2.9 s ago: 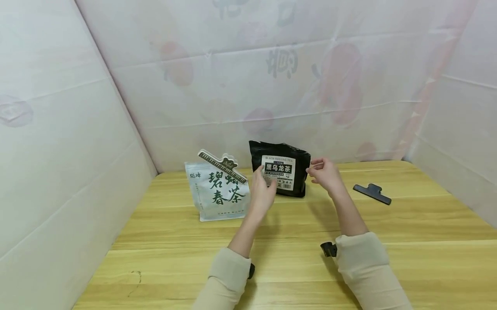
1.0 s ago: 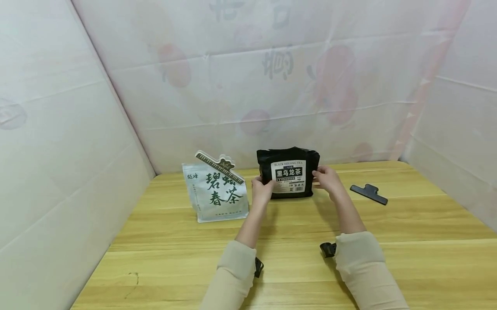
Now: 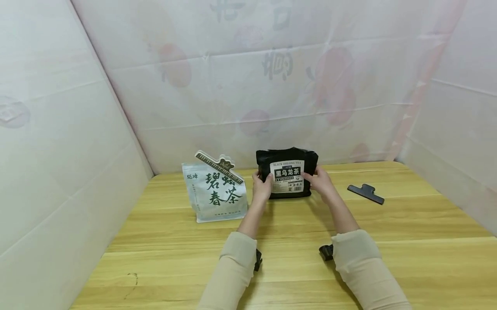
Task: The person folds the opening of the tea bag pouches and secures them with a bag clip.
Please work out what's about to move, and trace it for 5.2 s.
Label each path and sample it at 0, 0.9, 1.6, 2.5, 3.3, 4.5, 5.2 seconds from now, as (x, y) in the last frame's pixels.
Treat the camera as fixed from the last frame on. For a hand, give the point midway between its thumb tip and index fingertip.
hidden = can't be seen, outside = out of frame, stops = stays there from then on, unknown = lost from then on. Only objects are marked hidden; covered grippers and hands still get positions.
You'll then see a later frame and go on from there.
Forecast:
black oolong tea pouch: (287, 174) (288, 179) (289, 185) (289, 188) stops
left hand: (272, 172) (272, 177) (273, 182) (271, 184) (271, 184) (271, 183) (302, 172)
right hand: (313, 171) (315, 175) (317, 178) (318, 184) (318, 184) (337, 167) (327, 160)

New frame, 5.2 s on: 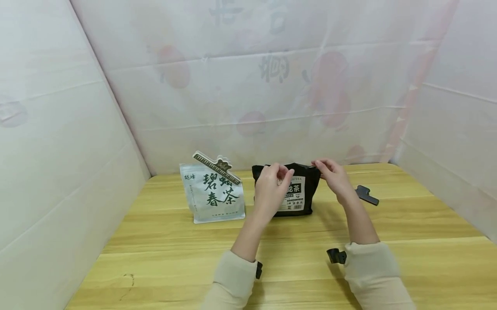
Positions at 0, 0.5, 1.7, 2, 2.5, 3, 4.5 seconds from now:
left hand: (298, 173) (307, 161) (303, 166) (303, 164) (303, 163) (307, 165) (308, 169)
right hand: (323, 161) (320, 164) (317, 169) (314, 171) (311, 170) (313, 169) (312, 173)

